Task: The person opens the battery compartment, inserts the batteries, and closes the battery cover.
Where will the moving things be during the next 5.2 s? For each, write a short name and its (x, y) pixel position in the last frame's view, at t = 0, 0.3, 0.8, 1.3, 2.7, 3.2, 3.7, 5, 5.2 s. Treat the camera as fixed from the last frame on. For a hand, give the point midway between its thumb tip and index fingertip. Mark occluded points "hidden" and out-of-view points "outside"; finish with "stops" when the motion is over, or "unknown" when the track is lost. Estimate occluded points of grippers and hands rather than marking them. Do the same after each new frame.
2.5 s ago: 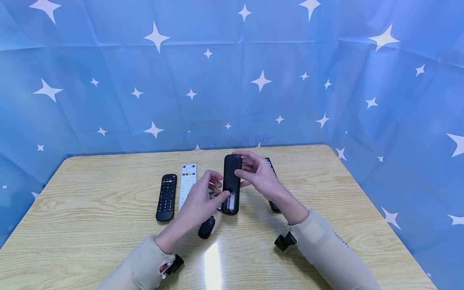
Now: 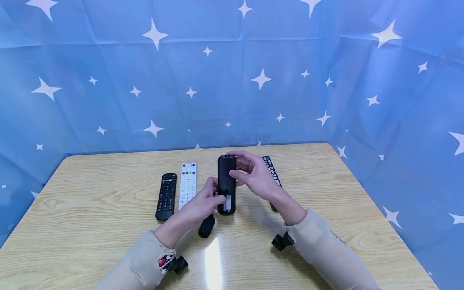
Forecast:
black remote control: (227, 185) (227, 185) (231, 182) (236, 180) (239, 181) (238, 181) hidden (236, 183) (236, 183)
blue and white battery: (225, 203) (225, 202) (228, 199) (234, 196) (236, 197) (235, 197) hidden (234, 200) hidden
blue and white battery: hidden hidden (218, 207) (218, 207) (221, 206) (221, 203) (221, 200) (229, 199) (231, 201)
left hand: (231, 192) (231, 191) (229, 187) (228, 198) (228, 209) (228, 203) (228, 202) (238, 202) (238, 203)
right hand: (234, 162) (235, 163) (238, 160) (245, 158) stops

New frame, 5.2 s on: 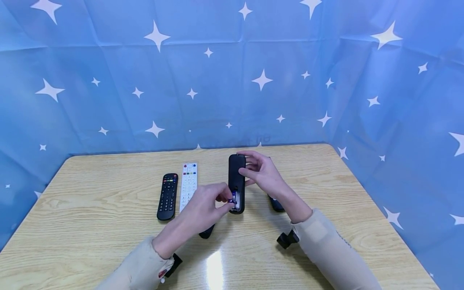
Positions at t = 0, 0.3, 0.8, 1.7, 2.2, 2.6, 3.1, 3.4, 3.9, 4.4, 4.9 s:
left hand: (239, 203) (238, 205) (236, 209) (239, 208) (238, 192) stops

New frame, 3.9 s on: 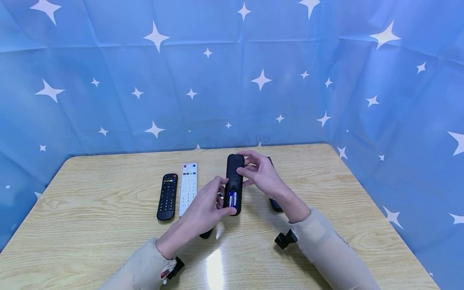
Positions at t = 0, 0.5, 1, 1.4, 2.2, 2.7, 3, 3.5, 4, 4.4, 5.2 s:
black battery cover: (207, 228) (207, 228) (207, 228) (207, 228) (207, 228) (209, 227) (208, 228) (210, 228) (214, 224) (220, 218) (231, 205)
left hand: (239, 196) (239, 195) (238, 196) (237, 196) (223, 213) (217, 223) (216, 225) (219, 224) (224, 219) (229, 213) (237, 201)

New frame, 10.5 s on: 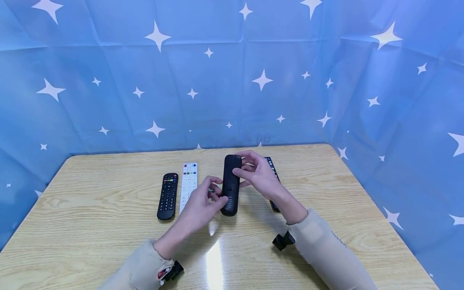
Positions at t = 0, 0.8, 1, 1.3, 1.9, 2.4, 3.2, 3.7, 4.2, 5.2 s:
black remote control: (231, 185) (228, 182) (226, 181) (226, 180) (230, 179) (241, 180) (251, 186) stops
left hand: (231, 191) (234, 192) (234, 191) (233, 189) (235, 189) (229, 191) (221, 193) (216, 190) (206, 182) (201, 182)
right hand: (240, 163) (235, 164) (235, 164) (234, 167) (237, 163) (243, 164) (249, 172) (253, 182) (251, 177) (241, 180)

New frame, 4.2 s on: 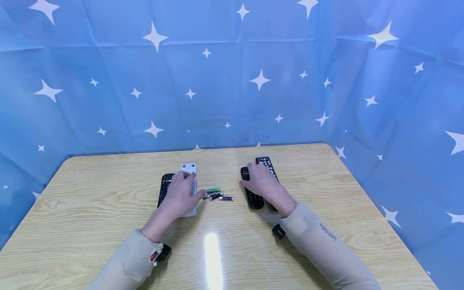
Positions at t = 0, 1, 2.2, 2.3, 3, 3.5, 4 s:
white remote control: (188, 189) (188, 190) (189, 194) (189, 194) (194, 187) (198, 184) (204, 182)
left hand: (204, 182) (200, 182) (198, 188) (198, 187) (202, 175) (205, 172) (209, 169)
right hand: (249, 177) (239, 180) (238, 185) (238, 185) (234, 187) (225, 193) (217, 195)

